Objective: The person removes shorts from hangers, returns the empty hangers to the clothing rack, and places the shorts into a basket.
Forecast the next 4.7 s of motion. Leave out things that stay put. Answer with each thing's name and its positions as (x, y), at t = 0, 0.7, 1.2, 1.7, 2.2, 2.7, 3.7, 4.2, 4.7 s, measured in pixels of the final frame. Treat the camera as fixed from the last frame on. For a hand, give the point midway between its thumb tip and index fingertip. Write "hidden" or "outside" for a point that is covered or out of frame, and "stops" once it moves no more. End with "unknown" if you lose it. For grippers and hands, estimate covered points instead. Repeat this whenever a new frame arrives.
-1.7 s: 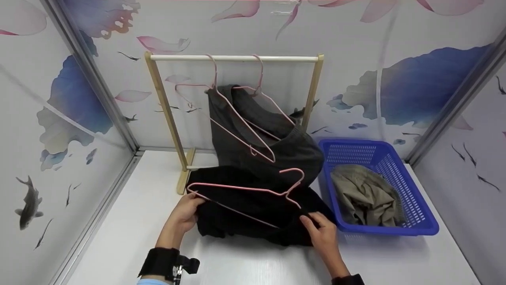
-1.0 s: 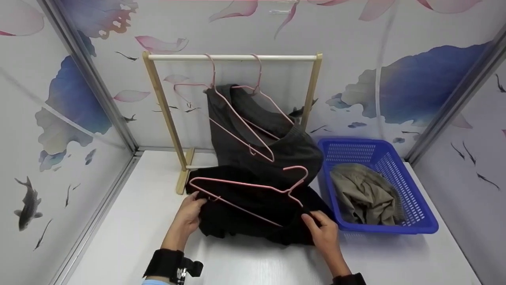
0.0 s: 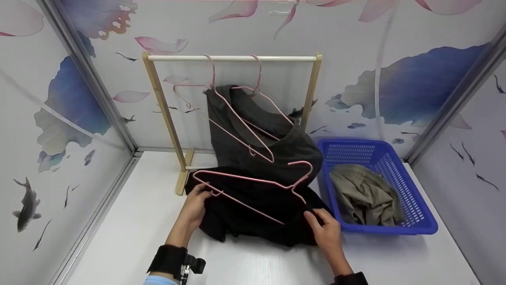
pink wire hanger: (270, 196) (269, 197) (269, 197) (269, 198) (267, 200) (266, 202) (261, 199) (255, 196) (250, 192)
left hand: (215, 188) (208, 185) (208, 177) (224, 177) (235, 181) (241, 185) (235, 183) (228, 179) (221, 176)

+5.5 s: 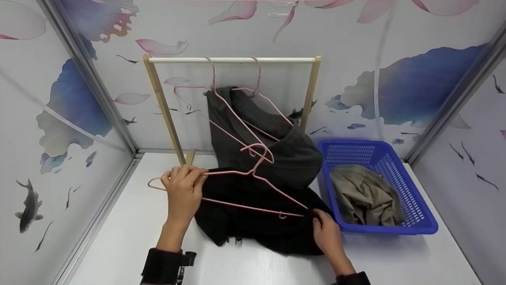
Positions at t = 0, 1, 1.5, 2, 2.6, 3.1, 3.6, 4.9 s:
pink wire hanger: (244, 189) (240, 181) (252, 184) (258, 185) (262, 181) (267, 181) (276, 179) (291, 162)
left hand: (212, 173) (206, 166) (220, 168) (227, 170) (231, 169) (231, 169) (231, 170) (225, 168)
right hand: (316, 213) (313, 198) (318, 200) (328, 204) (336, 202) (344, 204) (353, 206) (363, 194)

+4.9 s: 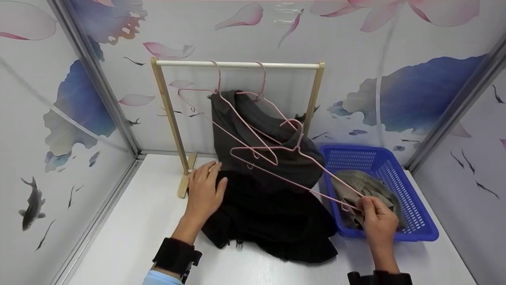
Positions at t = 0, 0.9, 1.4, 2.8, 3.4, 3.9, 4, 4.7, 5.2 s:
pink wire hanger: (293, 166) (284, 144) (275, 133) (261, 108) (253, 115) (252, 118) (252, 118) (245, 121) (245, 121)
left hand: (228, 170) (227, 168) (226, 165) (224, 167) (225, 168) (225, 170) (226, 171) (231, 178) (233, 186)
right hand: (365, 200) (352, 178) (346, 163) (329, 136) (317, 142) (313, 147) (313, 149) (320, 173) (302, 193)

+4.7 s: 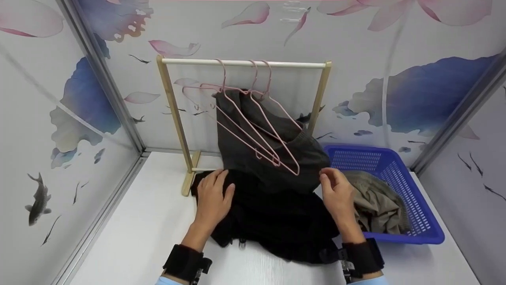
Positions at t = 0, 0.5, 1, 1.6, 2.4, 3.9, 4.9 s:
black shorts: (268, 219) (268, 219) (268, 219) (268, 219) (269, 216) (285, 213) (291, 210)
left hand: (235, 177) (237, 185) (241, 195) (242, 197) stops
right hand: (325, 173) (306, 194) (282, 207) (261, 211) (250, 222) (312, 204) (307, 212)

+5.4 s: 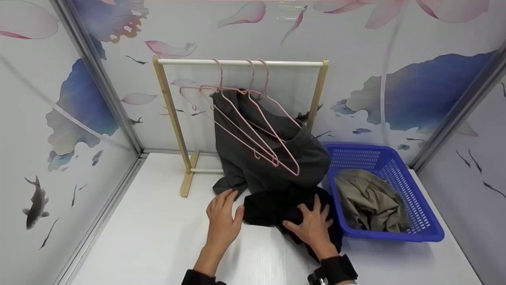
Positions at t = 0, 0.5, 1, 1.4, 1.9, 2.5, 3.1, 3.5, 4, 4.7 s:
black shorts: (291, 211) (293, 211) (294, 210) (295, 210) (299, 210) (318, 206) (355, 181) (376, 169) (372, 179) (372, 186)
left hand: (244, 198) (256, 205) (264, 207) (267, 208) (266, 208) (270, 207) (272, 206) (273, 206) (277, 208) (282, 208)
right hand: (294, 214) (303, 214) (314, 212) (320, 217) (323, 212) (345, 201) (385, 182) (406, 169) (399, 179) (393, 188)

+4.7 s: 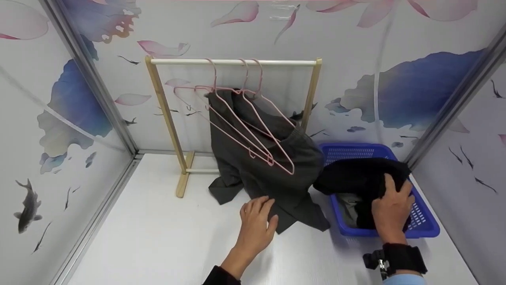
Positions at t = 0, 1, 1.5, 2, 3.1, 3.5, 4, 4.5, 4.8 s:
left hand: (278, 207) (274, 209) (268, 210) (263, 209) (257, 201) (255, 201) (250, 200) (249, 198) (251, 194)
right hand: (387, 186) (368, 196) (366, 192) (367, 186) (332, 188) (322, 193) (317, 192) (323, 180) (326, 172)

